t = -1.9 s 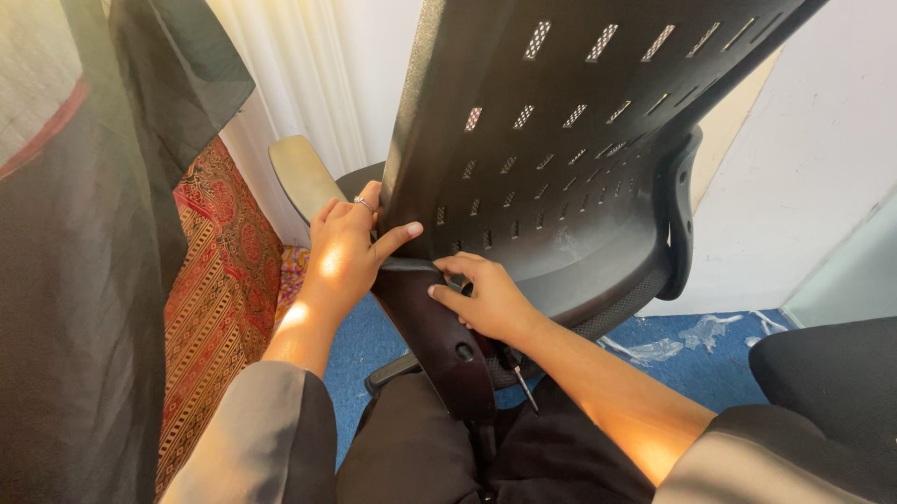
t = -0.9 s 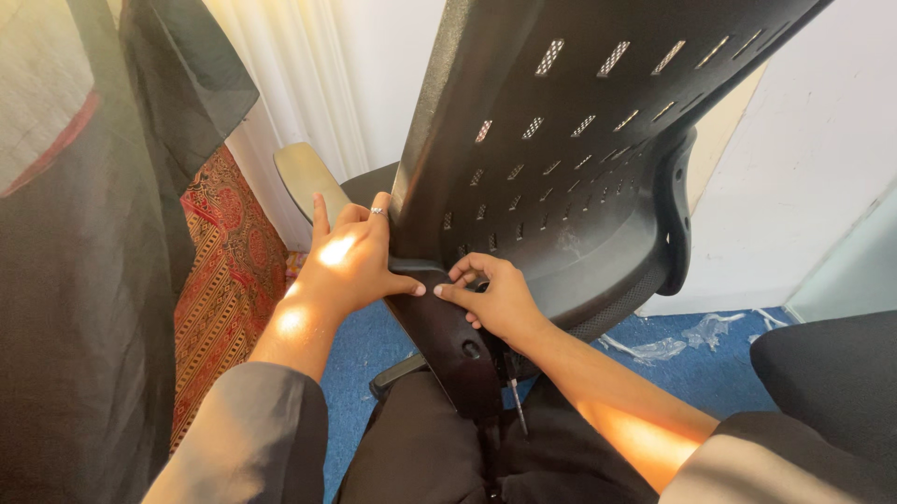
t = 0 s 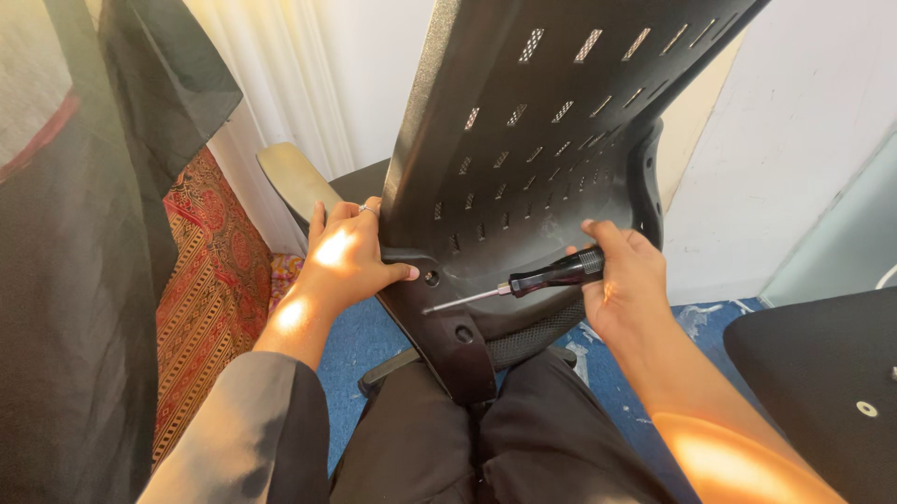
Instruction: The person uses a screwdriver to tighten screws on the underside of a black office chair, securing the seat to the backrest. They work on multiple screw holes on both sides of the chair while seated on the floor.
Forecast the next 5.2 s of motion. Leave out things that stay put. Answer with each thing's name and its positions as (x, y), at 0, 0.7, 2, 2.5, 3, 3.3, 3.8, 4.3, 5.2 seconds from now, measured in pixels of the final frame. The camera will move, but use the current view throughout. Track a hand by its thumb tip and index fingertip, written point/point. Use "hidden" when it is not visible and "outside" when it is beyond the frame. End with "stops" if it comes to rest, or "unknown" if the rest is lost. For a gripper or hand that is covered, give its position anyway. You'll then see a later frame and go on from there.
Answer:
black-handled screwdriver: (533, 280) (562, 397) (532, 314) (527, 315) (521, 315) (518, 316) (511, 322) stops
black office chair with slotted backrest: (533, 161) (530, 158) (528, 177) stops
right hand: (591, 222)/(605, 236) (625, 381)/(614, 383) (558, 347)/(557, 319) (548, 345)/(547, 311) (537, 350)/(548, 322) (538, 350)/(552, 325) (527, 330)/(527, 348) (529, 344)/(548, 340) (526, 351)/(543, 343)

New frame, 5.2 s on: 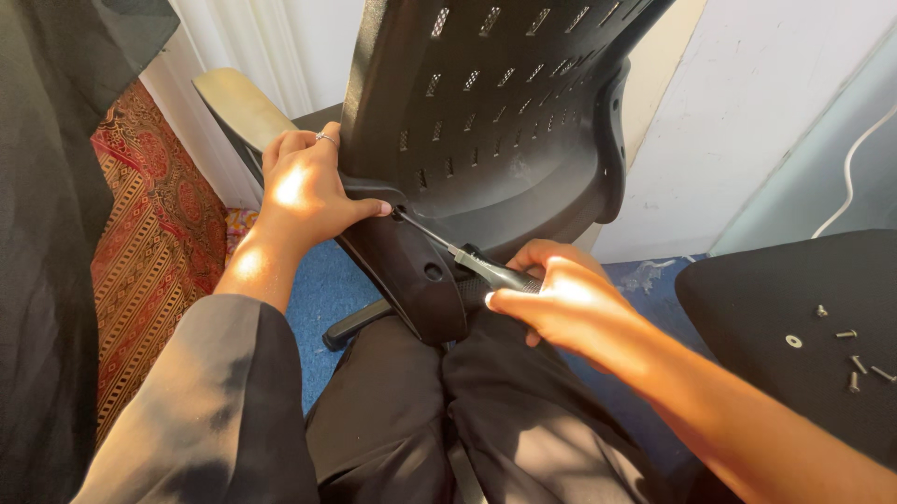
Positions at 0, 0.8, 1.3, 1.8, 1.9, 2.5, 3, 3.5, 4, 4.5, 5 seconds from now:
black-handled screwdriver: (481, 266) (484, 275) (467, 275) (479, 273) (477, 271) (478, 264) (473, 283) (476, 272) (480, 276) (474, 269) (479, 284)
left hand: (385, 213)/(341, 140) (384, 217)/(344, 145) (383, 216)/(343, 146) (381, 217)/(337, 143) (381, 217)/(334, 143) (384, 214)/(340, 143) (382, 214)/(340, 141) (381, 215)/(328, 127) (381, 215)/(331, 130) (380, 214)/(332, 132) (381, 214)/(327, 125)
right hand: (495, 295)/(512, 288) (497, 272)/(500, 289) (481, 291)/(494, 296) (502, 284)/(502, 278) (503, 298)/(495, 269) (497, 273)/(506, 255) (495, 318)/(490, 290) (489, 300)/(508, 272) (522, 274)/(505, 283) (491, 294)/(507, 276) (505, 308)/(511, 307)

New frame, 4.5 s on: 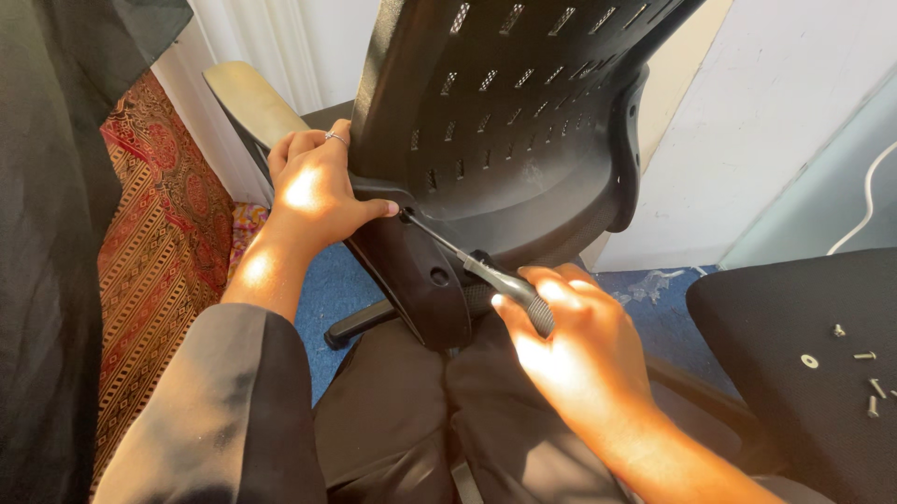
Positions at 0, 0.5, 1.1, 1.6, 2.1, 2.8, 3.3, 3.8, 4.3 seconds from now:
black-handled screwdriver: (489, 276) (491, 290) (483, 286) (485, 285) (481, 277) (498, 270) stops
right hand: (506, 302)/(522, 285) (518, 316)/(523, 315) (497, 310)/(518, 317) (494, 320)/(513, 303) (507, 286)/(513, 302) (522, 304)/(541, 270) (537, 257)/(532, 273) (532, 287)/(548, 257) (538, 261)/(544, 265)

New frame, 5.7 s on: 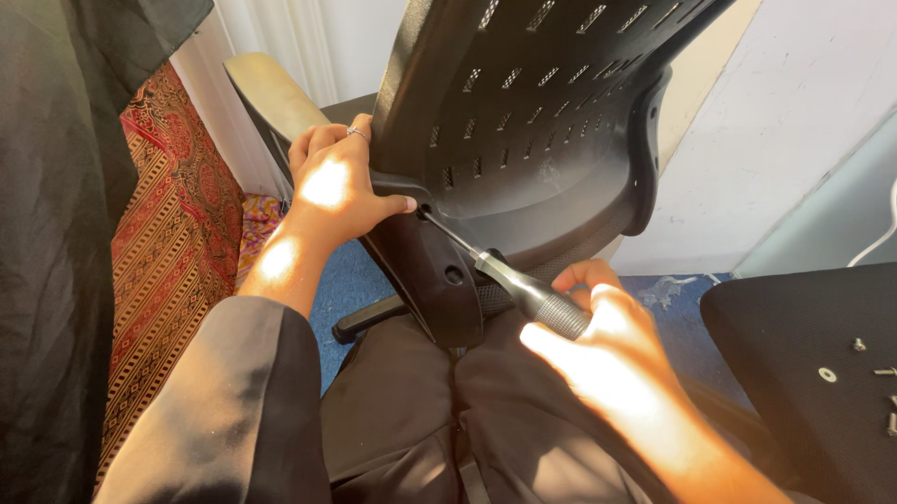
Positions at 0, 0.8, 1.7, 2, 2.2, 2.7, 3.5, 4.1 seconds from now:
black-handled screwdriver: (510, 280) (509, 274) (514, 290) (512, 291) (520, 287) (524, 273) (531, 255) (514, 282)
right hand: (532, 331)/(562, 292) (540, 270)/(553, 281) (553, 281)/(539, 290) (537, 337)/(547, 296) (544, 339)/(553, 284) (566, 278)/(557, 279) (564, 291)/(571, 258) (522, 326)/(566, 316)

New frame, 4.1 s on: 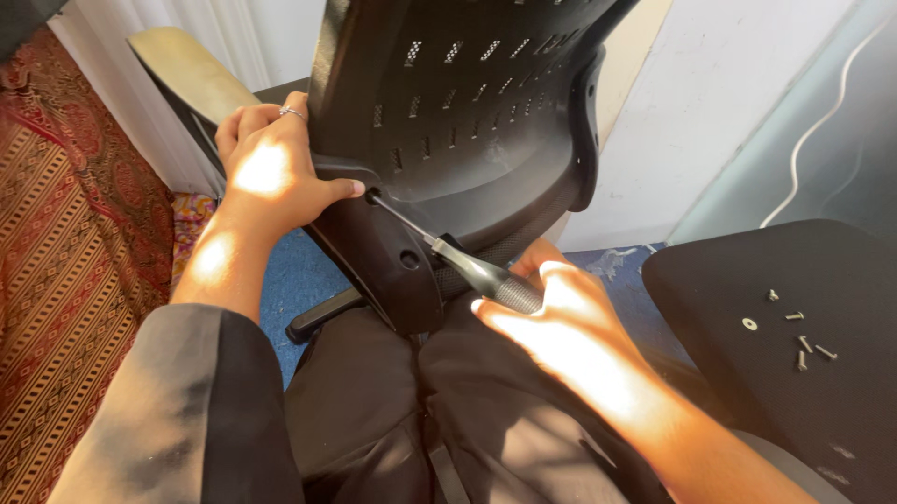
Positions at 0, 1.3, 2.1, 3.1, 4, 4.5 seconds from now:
black-handled screwdriver: (464, 265) (464, 239) (461, 255) (458, 257) (459, 266) (463, 255)
right hand: (474, 307)/(517, 294) (484, 261)/(510, 248) (495, 281)/(492, 262) (475, 273)/(487, 268) (489, 301)/(492, 272) (522, 251)/(504, 262)

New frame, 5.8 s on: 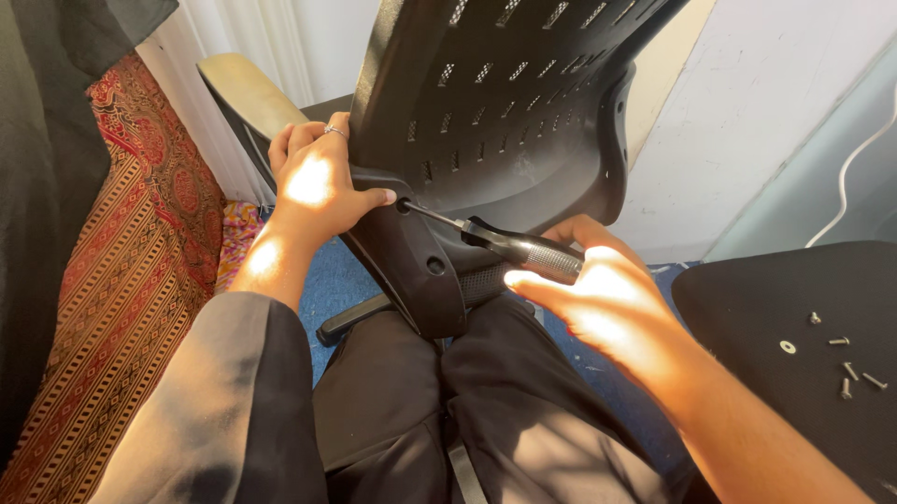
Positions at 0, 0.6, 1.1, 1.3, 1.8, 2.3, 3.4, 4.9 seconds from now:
black-handled screwdriver: (498, 241) (494, 250) (500, 256) (496, 256) (494, 255) (497, 266) (487, 284) (484, 288)
right hand: (509, 272)/(542, 258) (515, 269)/(544, 292) (543, 252)/(549, 279) (524, 275)/(539, 282) (513, 270)/(528, 273) (527, 265)/(527, 289) (508, 273)/(498, 299) (506, 313)/(514, 315)

